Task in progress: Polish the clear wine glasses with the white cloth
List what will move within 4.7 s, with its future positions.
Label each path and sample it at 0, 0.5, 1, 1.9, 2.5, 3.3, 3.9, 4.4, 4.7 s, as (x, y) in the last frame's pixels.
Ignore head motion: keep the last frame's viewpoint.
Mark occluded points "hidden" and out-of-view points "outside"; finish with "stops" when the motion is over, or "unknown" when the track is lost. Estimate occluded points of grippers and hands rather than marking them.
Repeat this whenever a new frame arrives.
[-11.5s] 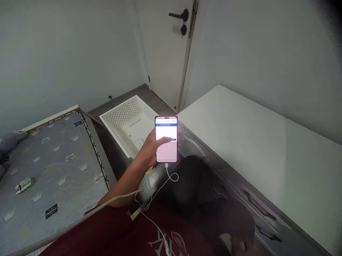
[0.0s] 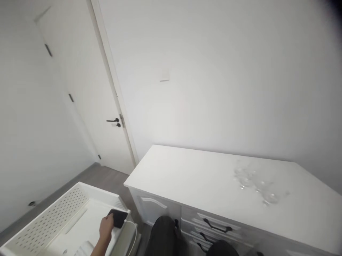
white cloth: hidden outside outside (286, 209) (285, 216) (276, 213) (240, 205) (207, 196) (202, 192)
clear wine glass: (270, 198) (270, 198) (270, 198) (270, 198) (277, 191) (269, 189) (231, 182) (199, 175) (198, 171)
clear wine glass: (243, 181) (243, 181) (243, 181) (243, 181) (245, 176) (240, 175) (212, 171) (183, 168) (183, 167)
clear wine glass: (239, 174) (239, 174) (239, 174) (239, 174) (243, 166) (240, 165) (211, 162) (182, 160) (181, 158)
clear wine glass: (258, 183) (258, 183) (258, 183) (258, 183) (260, 174) (255, 172) (222, 167) (192, 163) (192, 161)

